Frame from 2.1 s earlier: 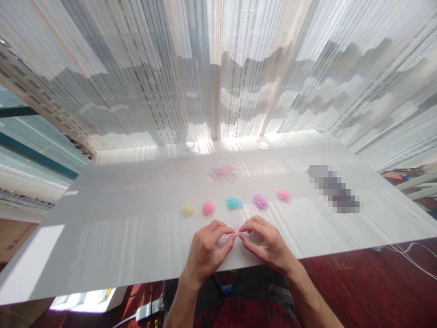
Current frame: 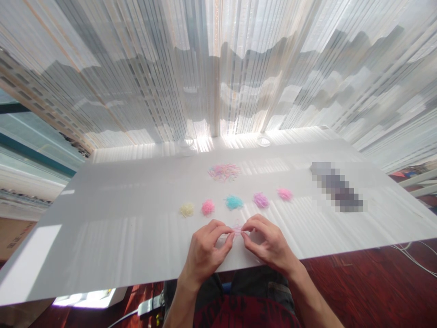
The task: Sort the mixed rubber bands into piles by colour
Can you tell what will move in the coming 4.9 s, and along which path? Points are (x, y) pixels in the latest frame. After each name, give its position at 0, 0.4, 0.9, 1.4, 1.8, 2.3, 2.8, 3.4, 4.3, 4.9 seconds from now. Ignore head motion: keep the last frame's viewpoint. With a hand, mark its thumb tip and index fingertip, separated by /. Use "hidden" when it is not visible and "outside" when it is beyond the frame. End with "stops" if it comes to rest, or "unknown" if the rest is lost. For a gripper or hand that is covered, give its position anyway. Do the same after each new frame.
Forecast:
pink rubber band: (237, 232) (223, 222) (208, 210) (206, 208) (213, 215) (206, 207) hidden hidden hidden hidden
light pink rubber band: hidden hidden hidden hidden hidden hidden hidden (239, 229) (289, 196) (291, 197)
left hand: (231, 233)/(234, 234) (218, 222)/(221, 222) (207, 214)/(207, 213) (206, 211)/(204, 209) (211, 219)/(213, 215) (203, 213)/(204, 208) (202, 211)/(203, 210) (228, 230)/(232, 228) stops
right hand: (245, 233)/(243, 234) (244, 232)/(241, 229) (244, 232)/(241, 232) (245, 233)/(240, 233) (246, 227)/(243, 230) (246, 228)/(243, 231) (247, 228)/(243, 231) (245, 232)/(242, 229) (292, 196)/(291, 197) (294, 197)/(292, 196)

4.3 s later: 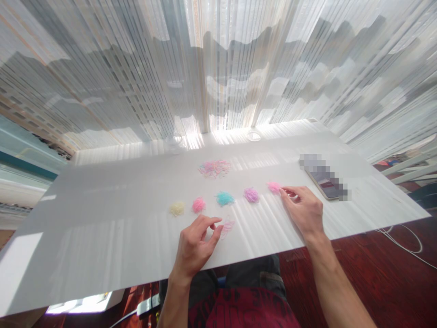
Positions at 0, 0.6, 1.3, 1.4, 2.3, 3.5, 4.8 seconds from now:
pink rubber band: hidden hidden hidden (228, 225) (227, 221) (224, 220) (194, 206)
left hand: (219, 227)/(221, 222) (219, 227)/(222, 225) (222, 230)/(225, 226) (223, 229)/(225, 227) (222, 225)/(223, 217) (221, 222)/(223, 223) (191, 208)/(192, 210)
right hand: (281, 189)/(280, 190) (283, 191)/(281, 190) (235, 227)/(231, 224) (236, 226)/(233, 224) (235, 220)/(232, 223) (234, 223)/(230, 218) (237, 221)/(233, 223)

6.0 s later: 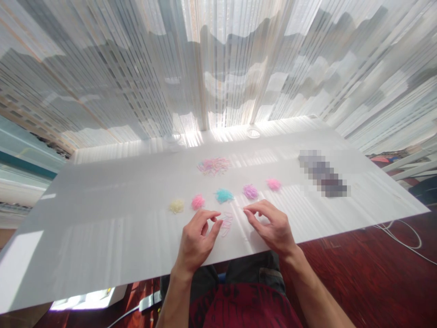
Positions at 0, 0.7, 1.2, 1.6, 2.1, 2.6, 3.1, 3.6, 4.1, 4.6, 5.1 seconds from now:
light pink rubber band: (243, 210) (282, 184) hidden hidden hidden hidden hidden hidden hidden hidden hidden
pink rubber band: hidden hidden hidden hidden (228, 219) (228, 218) (226, 218) (198, 206) (198, 203) hidden hidden
left hand: (219, 220)/(221, 216) (219, 220)/(222, 217) (223, 221)/(223, 216) (223, 222)/(225, 220) (222, 221)/(224, 221) (223, 223)/(227, 221) (222, 222)/(224, 220) (197, 209)/(197, 207) (196, 204)/(194, 205) (210, 216)/(212, 212) (219, 221)/(220, 224)
right hand: (250, 210)/(247, 211) (285, 183)/(282, 185) (243, 212)/(237, 210) (233, 220)/(229, 219) (234, 218)/(231, 220) (233, 220)/(229, 220) (235, 219)/(232, 221) (235, 218)/(232, 218) (236, 218)/(233, 220) (237, 216)/(232, 217) (232, 221)/(229, 220)

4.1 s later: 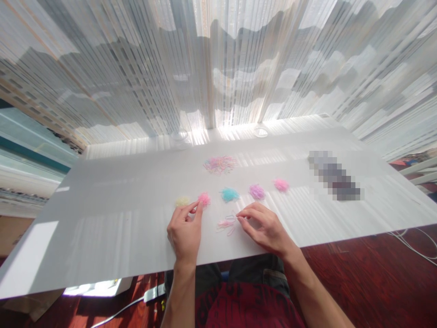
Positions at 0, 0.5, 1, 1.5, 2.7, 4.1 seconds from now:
pink rubber band: hidden hidden hidden (229, 221) (231, 221) (206, 203)
left hand: (200, 203)/(199, 203) (215, 215)/(216, 211) (223, 220)/(224, 223) (224, 221)/(226, 223) (224, 223)/(228, 222) (202, 209)/(204, 206)

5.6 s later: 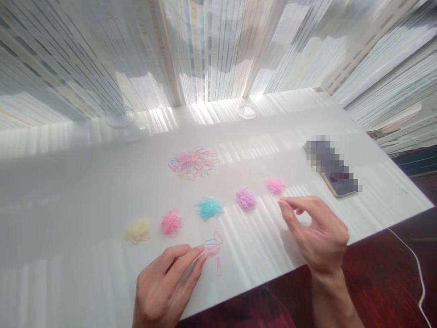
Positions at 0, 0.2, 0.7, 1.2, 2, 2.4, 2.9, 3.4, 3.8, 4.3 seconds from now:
light pink rubber band: (279, 200) (285, 187) (286, 188) hidden hidden hidden hidden hidden hidden hidden
turquoise rubber band: (211, 241) (211, 241) (211, 241) (211, 241) (211, 241) hidden hidden hidden (209, 233) (215, 254)
left hand: (195, 256)/(200, 252) (193, 255)/(197, 252) (194, 254)/(197, 253) (195, 263)/(198, 248) (206, 254)/(206, 241) (203, 254)/(206, 248) (198, 247)/(204, 245) (203, 241)/(208, 244) (205, 236)/(203, 247) (206, 261)/(213, 263)
right hand: (278, 205)/(276, 207) (294, 189)/(290, 191) (295, 190)/(289, 190) (223, 251)/(214, 248) (223, 243)/(214, 237) (223, 247)/(212, 247) (219, 246)/(213, 248) (220, 247)/(216, 252) (219, 248)/(216, 253) (220, 260)/(216, 258)

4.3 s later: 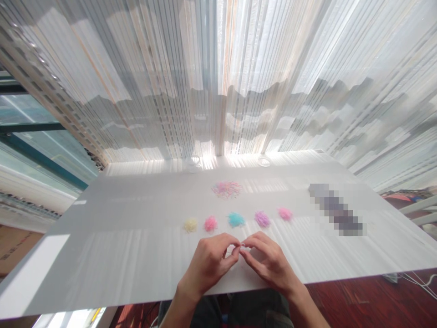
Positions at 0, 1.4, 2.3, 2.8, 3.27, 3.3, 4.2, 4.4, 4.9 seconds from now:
turquoise rubber band: (241, 246) (240, 248) (238, 218) hidden hidden hidden hidden hidden hidden
left hand: (235, 247)/(240, 249) (234, 250)/(238, 251) (227, 244)/(231, 242) (217, 240)/(222, 239) (220, 254)/(223, 258) (220, 254)/(223, 259) (228, 251)/(230, 245) (228, 251)/(231, 249) (228, 252)/(231, 251)
right hand: (244, 250)/(242, 248) (245, 250)/(243, 254) (240, 218)/(239, 219) (245, 255)/(239, 249) (246, 262)/(246, 267) (245, 261)/(246, 266) (239, 247)/(234, 249) stops

